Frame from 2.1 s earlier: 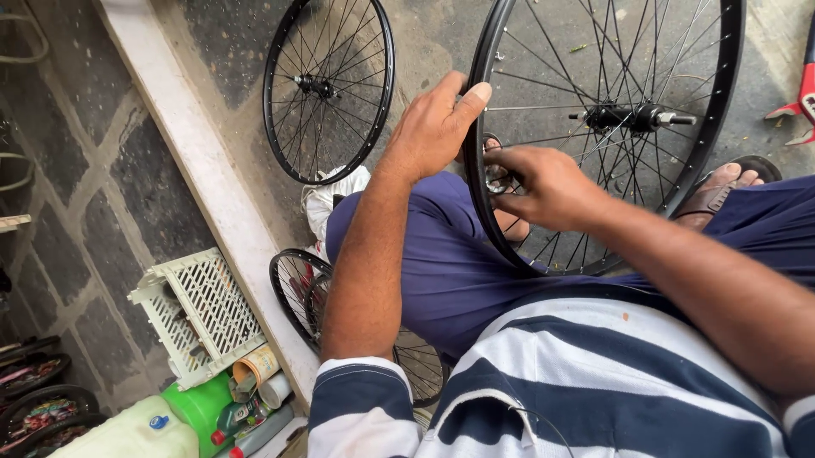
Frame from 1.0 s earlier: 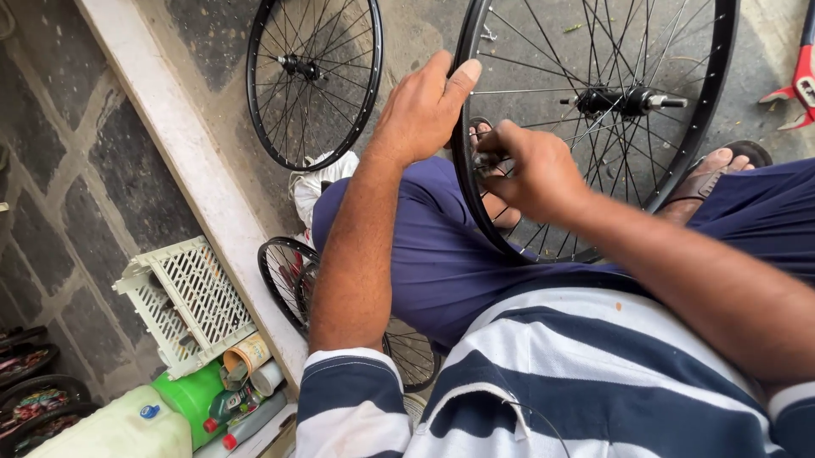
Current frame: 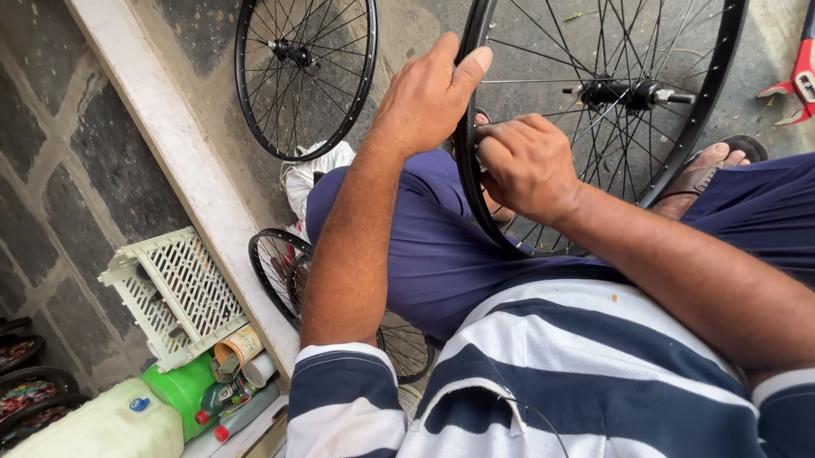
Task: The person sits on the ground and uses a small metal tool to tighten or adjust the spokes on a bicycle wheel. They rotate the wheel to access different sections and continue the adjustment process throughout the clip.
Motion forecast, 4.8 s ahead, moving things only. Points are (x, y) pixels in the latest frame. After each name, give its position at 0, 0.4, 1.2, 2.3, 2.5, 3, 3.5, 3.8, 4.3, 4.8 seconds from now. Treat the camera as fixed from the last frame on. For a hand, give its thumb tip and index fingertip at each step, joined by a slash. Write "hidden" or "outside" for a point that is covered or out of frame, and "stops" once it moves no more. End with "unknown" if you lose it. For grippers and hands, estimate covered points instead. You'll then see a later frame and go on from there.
black spoked bicycle wheel: (615, 93) (606, 98) (609, 93) (603, 91) (606, 91) (629, 74) (623, 80) (624, 74) (623, 74) (615, 76)
small metal spoke wrench: (486, 158) (487, 158) (485, 161) (493, 151) (485, 160) (492, 143) (494, 166) (501, 127) (488, 147) (487, 145)
left hand: (486, 53)/(458, 70) (487, 56)/(462, 69) (486, 54)/(460, 68) (488, 46)/(475, 52) (488, 47)/(465, 45) (492, 34)/(461, 56) (491, 44)/(467, 17) (473, 55)/(454, 51) (473, 43)/(453, 65) (466, 50)/(448, 77)
right hand: (482, 166)/(486, 150) (495, 171)/(478, 139) (492, 177)/(478, 142) (491, 173)/(487, 138) (490, 163)/(484, 126) (493, 167)/(494, 131) (507, 170)/(501, 157) (511, 146)/(510, 128) (483, 159)/(482, 126) (484, 174)/(478, 140)

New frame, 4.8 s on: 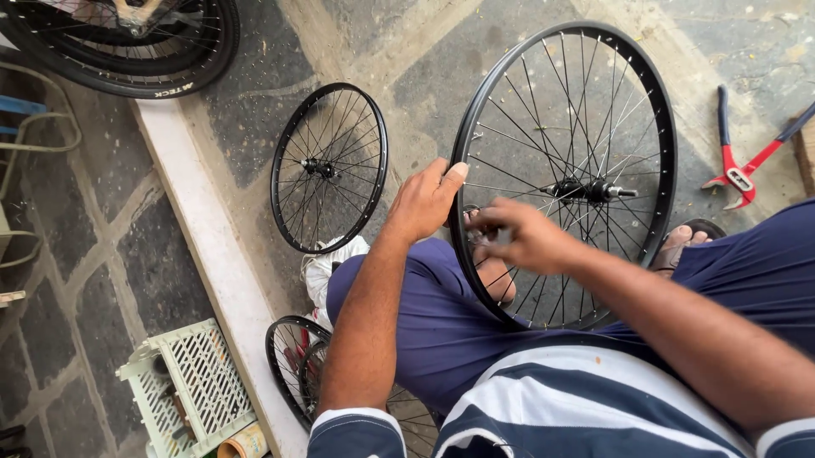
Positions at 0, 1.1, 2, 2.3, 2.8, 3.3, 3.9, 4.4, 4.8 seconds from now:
left hand: (462, 165)/(449, 182) (463, 167)/(449, 176) (472, 160)/(455, 177) (477, 160)/(456, 175) (478, 161)/(462, 183) (475, 156)/(459, 179) (487, 144)/(464, 134) (473, 171)/(447, 195) (475, 167)/(453, 194)
right hand: (479, 258)/(474, 230) (474, 245)/(472, 227) (479, 249)/(477, 222) (478, 249)/(475, 230) (485, 245)/(485, 233) (483, 249)/(473, 227) (486, 246)/(480, 234) (480, 233)/(478, 221) (483, 245)/(485, 223)

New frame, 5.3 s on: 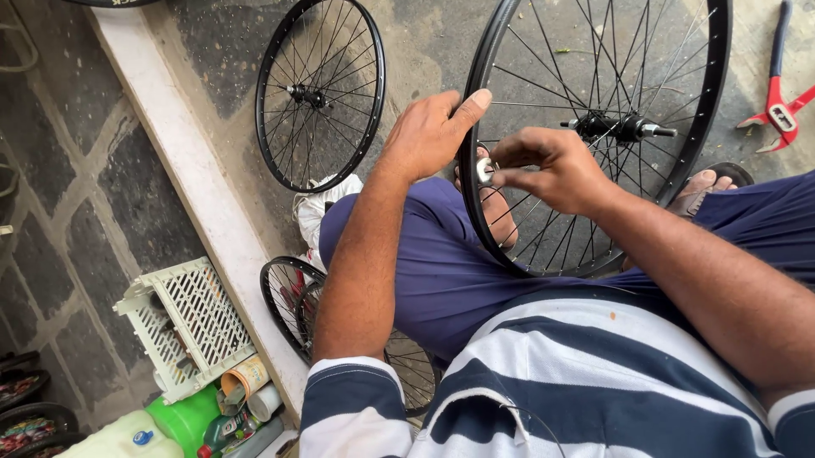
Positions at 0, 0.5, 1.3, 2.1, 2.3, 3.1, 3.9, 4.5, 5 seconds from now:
black spoked bicycle wheel: (606, 127) (604, 131) (599, 131) (596, 141) (597, 137) (606, 133) (603, 134) (602, 129) (605, 122)
small metal spoke wrench: (485, 169) (490, 176) (486, 172) (487, 185) (486, 177) (489, 182) (485, 186) (489, 189) (479, 159)
left hand: (488, 94)/(458, 130) (490, 99)/(457, 129) (491, 99)/(465, 122) (494, 105)/(466, 131) (492, 102)/(468, 126) (486, 88)/(468, 124) (486, 92)/(462, 123) (504, 84)/(476, 60) (478, 94)/(450, 105)
right hand: (496, 181)/(491, 161) (483, 189)/(488, 168) (487, 191)/(484, 160) (489, 183)/(478, 175) (481, 198)/(483, 164) (487, 204)/(483, 173) (487, 190)/(475, 169) (494, 194)/(492, 180) (482, 171)/(483, 156)

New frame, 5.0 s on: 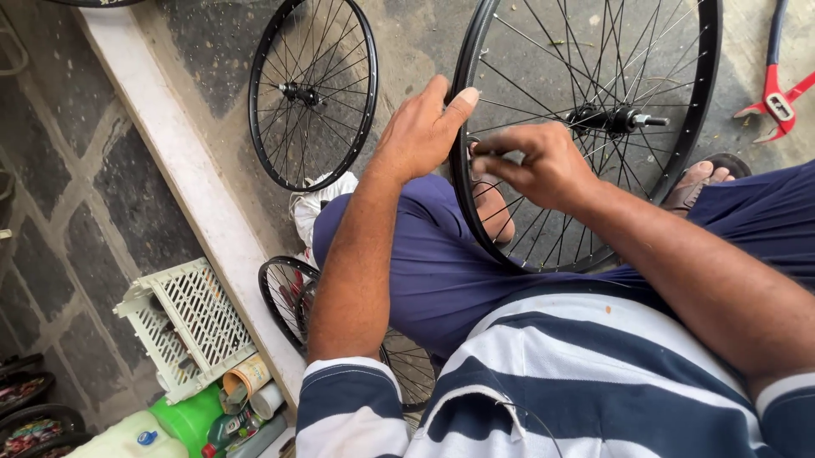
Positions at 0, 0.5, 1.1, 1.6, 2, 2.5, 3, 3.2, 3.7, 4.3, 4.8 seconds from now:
small metal spoke wrench: (475, 159) (479, 166) (485, 172) (480, 173) (479, 177) (480, 178) (484, 177) (481, 180) (480, 175) (479, 175) (494, 204)
left hand: (472, 94)/(445, 105) (473, 90)/(449, 119) (483, 88)/(452, 121) (478, 90)/(447, 120) (479, 84)/(454, 99) (481, 87)/(459, 106) (483, 85)/(465, 103) (486, 91)/(465, 115) (484, 85)/(461, 104) (482, 83)/(462, 100) (470, 122)/(448, 89)
right hand: (478, 171)/(479, 156) (488, 186)/(481, 159) (476, 191)/(475, 160) (474, 185)/(468, 161) (473, 190)/(481, 173) (471, 193)/(465, 165) (479, 198)/(482, 174) (485, 192)/(471, 163) (481, 190)/(483, 164) (470, 190)/(474, 163) (507, 211)/(495, 191)

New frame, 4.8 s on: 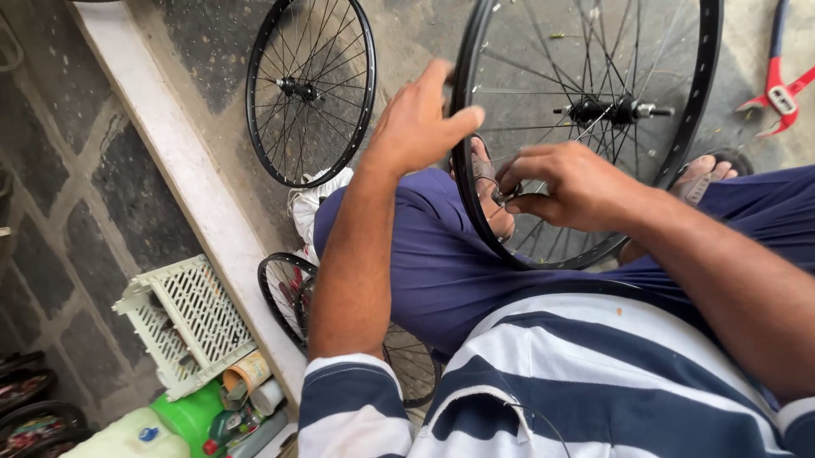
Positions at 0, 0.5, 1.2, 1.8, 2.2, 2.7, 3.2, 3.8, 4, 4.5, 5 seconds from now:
small metal spoke wrench: (502, 196) (480, 169) (490, 175) (487, 178) (483, 177) (490, 171) (484, 167) (489, 165) (491, 172) (490, 170) (484, 167)
left hand: (479, 111)/(456, 77) (470, 87)/(443, 105) (471, 83)/(450, 109) (467, 88)/(445, 119) (466, 88)/(445, 116) (479, 77)/(455, 108) (478, 75)/(454, 104) (480, 75)/(454, 106) (482, 71)/(456, 101) (481, 73)/(459, 104) (480, 62)/(458, 83)
right hand: (515, 203)/(503, 182) (491, 174)/(487, 161) (490, 193)/(481, 163) (479, 197)/(481, 163) (482, 195)/(475, 160) (482, 188)/(476, 161) (493, 180)/(495, 164) (487, 182)/(486, 154) (482, 182)/(487, 162) (481, 183)/(479, 161) (482, 190)/(479, 152)

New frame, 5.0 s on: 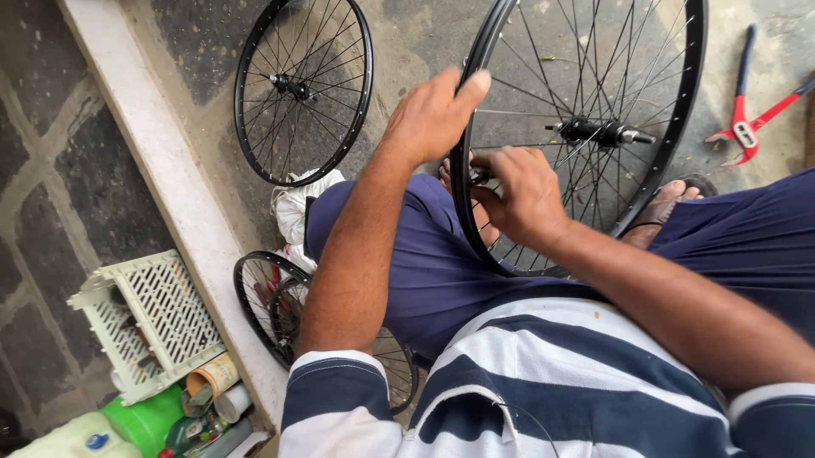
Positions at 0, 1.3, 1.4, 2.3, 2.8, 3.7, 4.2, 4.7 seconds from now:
black spoked bicycle wheel: (588, 131) (538, 106) (542, 102) (549, 88) (569, 99) (558, 82) (565, 81) (568, 100)
small metal spoke wrench: (479, 177) (529, 147) (522, 157) (529, 158) (517, 156) (576, 100) (590, 73) (582, 83)
left hand: (485, 77)/(460, 95) (505, 32)/(512, 35) (503, 40)/(516, 64) (519, 39)/(520, 71) (515, 45)/(514, 76) (456, 3)/outside (454, 157)/(463, 160) (448, 191)/(462, 188)
right hand: (476, 199)/(475, 162) (536, 154)/(529, 136) (526, 167)/(530, 136) (531, 166)/(534, 148) (517, 158)/(500, 144) (554, 111)/(560, 69) (559, 76)/(571, 36) (556, 88)/(567, 55)

